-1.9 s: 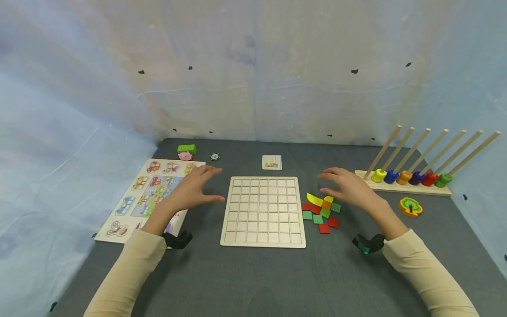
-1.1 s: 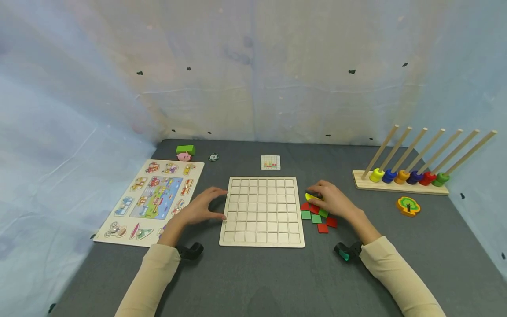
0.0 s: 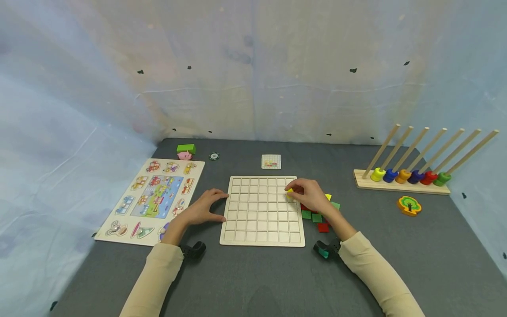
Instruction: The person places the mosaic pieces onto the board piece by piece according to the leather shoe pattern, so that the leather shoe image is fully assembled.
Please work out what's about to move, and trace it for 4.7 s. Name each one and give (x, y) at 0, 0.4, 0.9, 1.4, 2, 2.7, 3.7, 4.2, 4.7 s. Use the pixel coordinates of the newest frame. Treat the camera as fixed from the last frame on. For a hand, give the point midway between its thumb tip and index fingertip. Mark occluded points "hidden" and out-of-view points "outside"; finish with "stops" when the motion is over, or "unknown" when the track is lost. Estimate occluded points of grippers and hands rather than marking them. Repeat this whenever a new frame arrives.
yellow quarter-circle tile: (290, 191) (261, 200) (244, 206) stops
right hand: (284, 193) (258, 200) (241, 202) (239, 203) (239, 205) (239, 208) (265, 202) (303, 198) (323, 197)

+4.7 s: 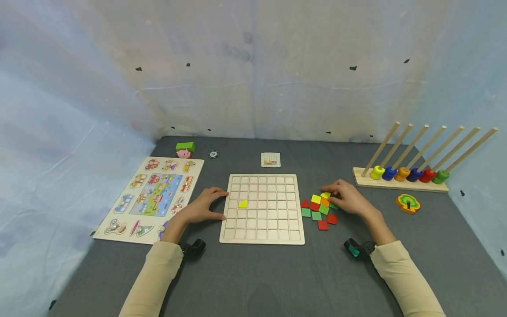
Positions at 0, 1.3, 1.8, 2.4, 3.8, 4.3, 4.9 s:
yellow quarter-circle tile: (326, 195) (271, 201) (262, 203) stops
orange square tile: (325, 202) (325, 202) (325, 202) (325, 202) (324, 201) (325, 198) (281, 201)
right hand: (323, 195) (268, 197) (258, 200) (262, 201) (321, 201) (320, 198) (279, 202)

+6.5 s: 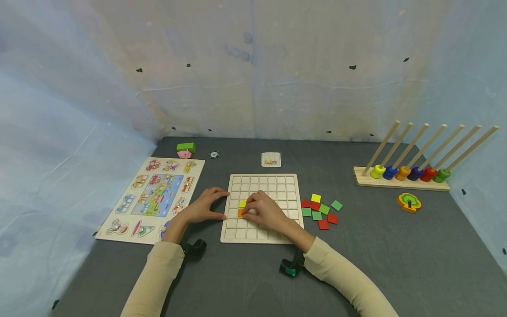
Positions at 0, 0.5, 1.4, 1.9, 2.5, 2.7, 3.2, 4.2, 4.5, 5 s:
yellow square tile: (315, 198) (315, 198) (315, 198) (315, 198) (315, 195) (308, 192) (273, 202) (251, 213) stops
right hand: (239, 217) (257, 203) (308, 197) (312, 199) (310, 196) (304, 194) (270, 204) (249, 217) (251, 212) (282, 198)

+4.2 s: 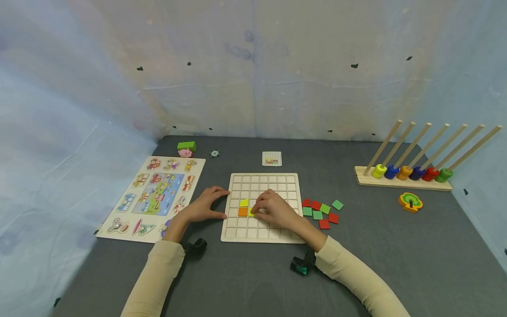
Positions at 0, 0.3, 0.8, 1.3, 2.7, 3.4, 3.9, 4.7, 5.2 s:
green square tile: (307, 211) (307, 211) (307, 211) (307, 211) (284, 209) (245, 222) stops
right hand: (250, 216) (252, 212) (283, 198) (302, 208) (280, 211) (242, 227) (241, 228) (254, 213) (290, 200)

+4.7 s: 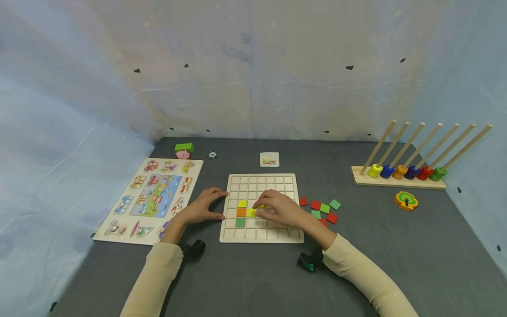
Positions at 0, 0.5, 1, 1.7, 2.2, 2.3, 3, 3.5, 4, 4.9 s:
red square tile: (315, 205) hidden hidden (315, 202) (289, 203) (283, 206) (253, 221) stops
right hand: (252, 213) (288, 200) (306, 203) (309, 203) (285, 205) (279, 208) (247, 223) (246, 227) (247, 226) (282, 210)

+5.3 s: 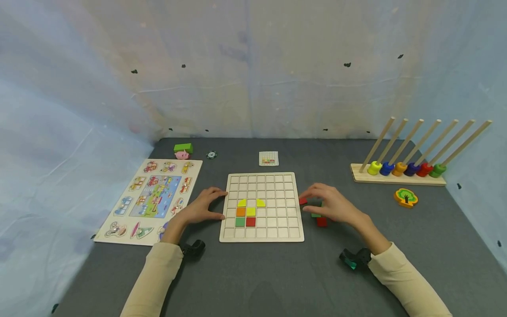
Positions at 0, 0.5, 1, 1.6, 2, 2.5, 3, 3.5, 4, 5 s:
red square tile: (322, 222) (322, 222) (322, 221) (310, 215) (284, 217) (263, 222) stops
right hand: (300, 206) (314, 215) (317, 222) (304, 218) (279, 220) (261, 226) (260, 226) (260, 225) (280, 210) (309, 212)

